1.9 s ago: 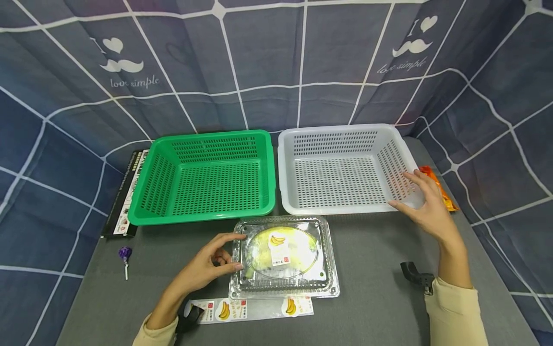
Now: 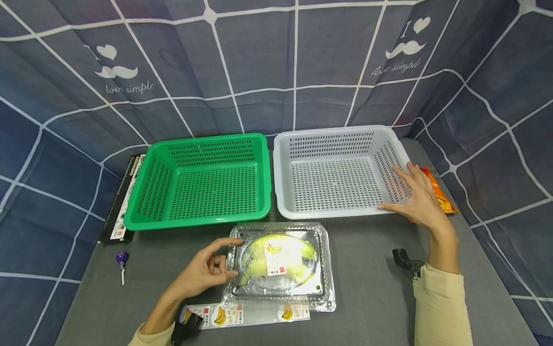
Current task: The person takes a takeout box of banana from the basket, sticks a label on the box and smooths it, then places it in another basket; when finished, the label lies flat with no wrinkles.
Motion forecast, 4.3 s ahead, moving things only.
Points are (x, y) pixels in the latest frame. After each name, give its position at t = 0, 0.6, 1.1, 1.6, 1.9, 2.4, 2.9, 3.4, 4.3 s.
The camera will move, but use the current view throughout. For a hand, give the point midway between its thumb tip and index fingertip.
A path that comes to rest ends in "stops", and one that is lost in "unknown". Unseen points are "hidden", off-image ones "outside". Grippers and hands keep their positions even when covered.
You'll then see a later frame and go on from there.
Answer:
clear plastic takeout box of bananas with label: (278, 265) (282, 270) (282, 252) (286, 218) (293, 195) (316, 157) (329, 160) (333, 168) (336, 172)
left hand: (234, 261) (231, 263) (224, 246) (228, 214) (240, 191) (271, 149) (294, 148) (303, 153) (307, 163)

